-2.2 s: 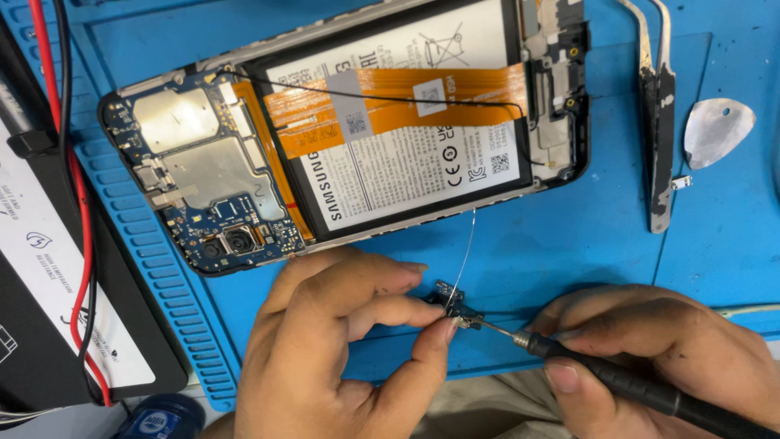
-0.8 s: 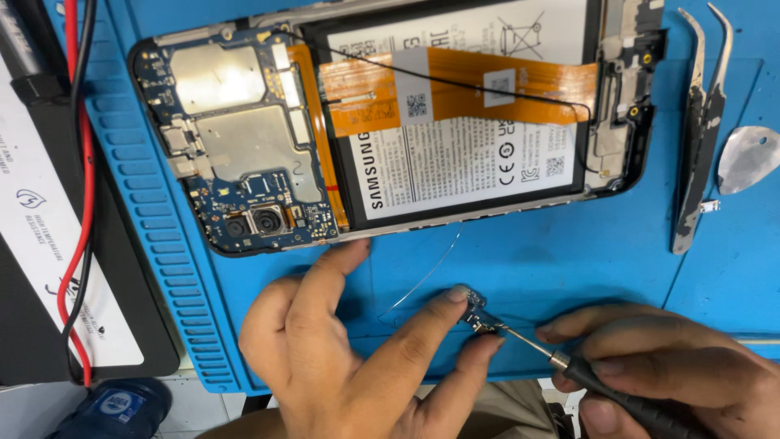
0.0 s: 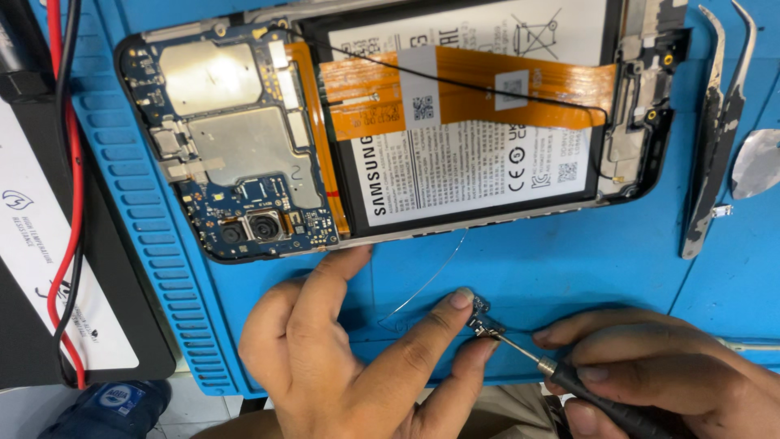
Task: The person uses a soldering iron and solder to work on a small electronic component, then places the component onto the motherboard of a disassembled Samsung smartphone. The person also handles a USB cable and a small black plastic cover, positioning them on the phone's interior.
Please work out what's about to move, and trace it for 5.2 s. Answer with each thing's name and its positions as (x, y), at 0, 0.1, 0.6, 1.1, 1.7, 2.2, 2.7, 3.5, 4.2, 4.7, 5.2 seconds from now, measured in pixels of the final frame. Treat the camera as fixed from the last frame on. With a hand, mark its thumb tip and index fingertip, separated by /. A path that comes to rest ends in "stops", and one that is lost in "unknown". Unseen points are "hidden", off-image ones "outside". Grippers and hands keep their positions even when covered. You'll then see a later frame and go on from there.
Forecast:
black soldering iron: (622, 415) (622, 416) (621, 416) (620, 417) (623, 417) (660, 408) (657, 416) (643, 427) (658, 408) (675, 399) (663, 404)
small dark circuit board: (483, 317) (483, 318) (482, 319) (483, 321) (483, 322) (480, 320) (482, 326) (483, 336) (485, 327) (485, 331) (479, 334)
left hand: (483, 355)/(452, 309) (484, 354)/(453, 308) (483, 357)/(452, 309) (485, 353)/(450, 310) (485, 357)/(450, 309) (483, 359)/(444, 311) (456, 328)/(458, 297) (460, 330)/(459, 309) (456, 334)/(463, 294) (450, 334)/(472, 292) (453, 331)/(471, 288)
right hand: (570, 386)/(605, 357) (567, 387)/(602, 355) (566, 390)/(605, 358) (567, 390)/(602, 359) (572, 389)/(610, 361) (628, 389)/(633, 354) (612, 407)/(618, 361) (610, 431)/(599, 371) (599, 367)/(623, 343) (615, 357)/(640, 336) (589, 360)/(636, 345)

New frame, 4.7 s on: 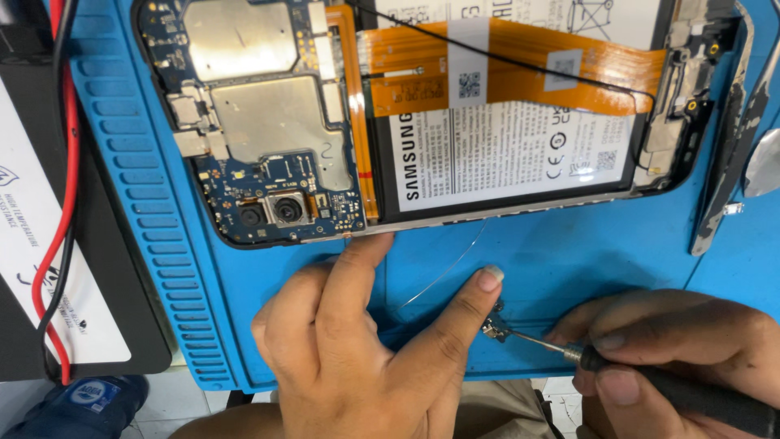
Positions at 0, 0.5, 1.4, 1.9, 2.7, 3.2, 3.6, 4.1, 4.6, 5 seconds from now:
right hand: (618, 349)/(641, 329) (594, 351)/(639, 336) (572, 341)/(609, 334) (577, 339)/(611, 336) (583, 341)/(615, 334) (580, 342)/(615, 335) (580, 342)/(615, 336) (581, 341)/(615, 334) (583, 345)/(616, 336) (595, 347)/(628, 334)

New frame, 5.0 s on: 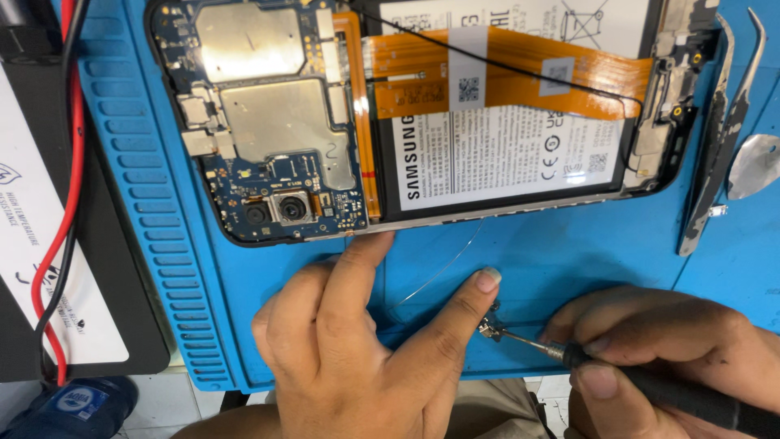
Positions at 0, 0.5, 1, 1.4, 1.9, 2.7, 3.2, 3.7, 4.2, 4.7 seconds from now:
right hand: (590, 346)/(622, 333) (582, 344)/(612, 337) (581, 340)/(612, 334) (584, 345)/(615, 333) (584, 341)/(616, 332) (581, 341)/(611, 335) (576, 342)/(609, 336) (580, 342)/(612, 334) (576, 340)/(611, 332) (574, 339)/(608, 334)

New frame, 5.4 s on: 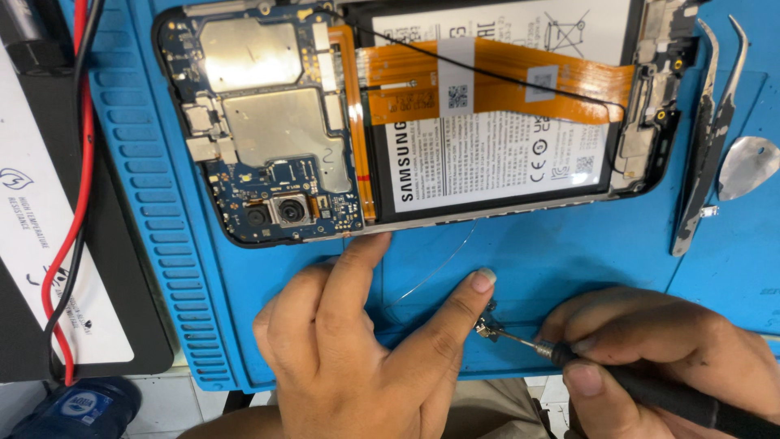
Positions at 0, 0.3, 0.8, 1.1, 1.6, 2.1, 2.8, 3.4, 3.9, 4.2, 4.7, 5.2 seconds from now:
black soldering iron: (656, 391) (666, 389) (681, 389) (682, 394) (682, 393) (664, 391) (661, 394) (661, 395) (684, 396) (684, 397) (688, 396) (717, 407)
left hand: (461, 321)/(480, 280) (462, 321)/(479, 281) (464, 325)/(480, 290) (470, 327)/(483, 292) (468, 327)/(484, 296) (461, 321)/(481, 277) (463, 319)/(479, 277) (462, 320)/(481, 278) (467, 323)/(484, 287) (468, 325)/(483, 288) (469, 329)/(483, 301) (455, 333)/(480, 287)
right hand: (572, 340)/(606, 335) (583, 342)/(615, 336) (612, 353)/(645, 337) (613, 359)/(649, 337) (615, 360)/(643, 337) (593, 344)/(623, 334) (582, 345)/(613, 336) (580, 345)/(611, 336) (616, 361)/(640, 343) (620, 363)/(646, 340) (621, 366)/(644, 341) (624, 374)/(655, 355)

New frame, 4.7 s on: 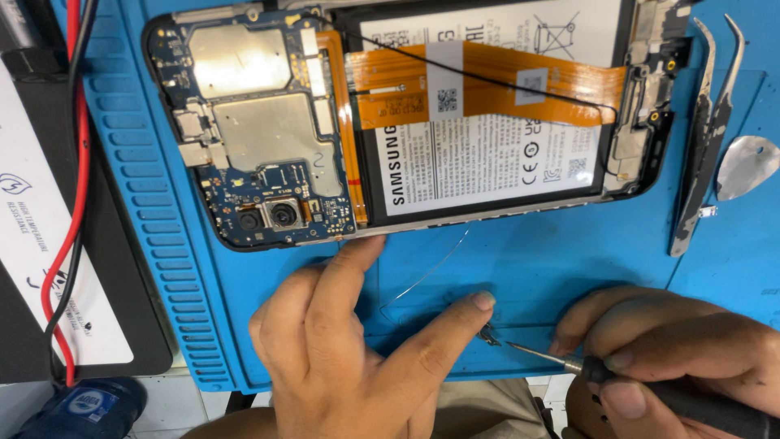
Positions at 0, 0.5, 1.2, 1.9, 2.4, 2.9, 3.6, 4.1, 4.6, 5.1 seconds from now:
black soldering iron: (682, 399) (710, 410) outside hidden hidden hidden hidden hidden hidden hidden
small dark circuit board: (487, 334) (484, 329) (476, 337) (489, 268) (475, 260) (485, 260) (480, 278) (489, 302) (509, 318) (500, 402)
left hand: (464, 332)/(478, 304) (450, 336)/(475, 290) (450, 355)/(445, 308) (467, 277)/(449, 241) (456, 271)/(445, 224) (470, 284)/(447, 239) (467, 305)/(443, 259) (470, 334)/(446, 287) (481, 348)/(463, 320) (451, 410)/(433, 398)
right hand: (616, 368)/(639, 343) (618, 377)/(649, 357) (773, 422)/outside unknown

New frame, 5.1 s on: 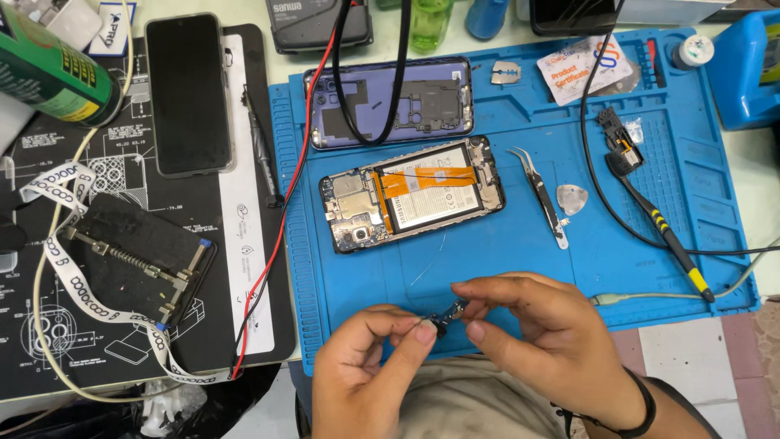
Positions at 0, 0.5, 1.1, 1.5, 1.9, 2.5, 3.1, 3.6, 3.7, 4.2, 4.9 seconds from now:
small dark circuit board: (447, 316) (453, 320) (457, 322) (465, 328) (465, 333) (453, 313) (571, 290) (555, 261) (561, 254) (548, 218) (535, 244)
opened Samsung smartphone: (412, 194) (412, 194) (412, 194) (412, 194) (412, 194) (412, 194) (412, 194) (417, 179) (422, 176) (458, 254) (465, 292)
left hand: (429, 335)/(420, 331) (435, 340)/(424, 335) (437, 342)/(427, 329) (450, 351)/(435, 340) (455, 362)/(440, 346) (440, 337)/(429, 325) (452, 259)/(447, 163) (413, 223)/(435, 116) (416, 226)/(437, 115) (468, 295)/(474, 201) (490, 328)/(470, 252)
right hand: (474, 334)/(461, 288) (490, 323)/(478, 306) (490, 337)/(482, 310) (488, 342)/(483, 305) (489, 340)/(479, 306) (489, 327)/(475, 287) (565, 299)/(577, 274) (579, 269)/(575, 250) (576, 260)/(584, 241) (565, 243)/(580, 202) (537, 259)/(552, 231)

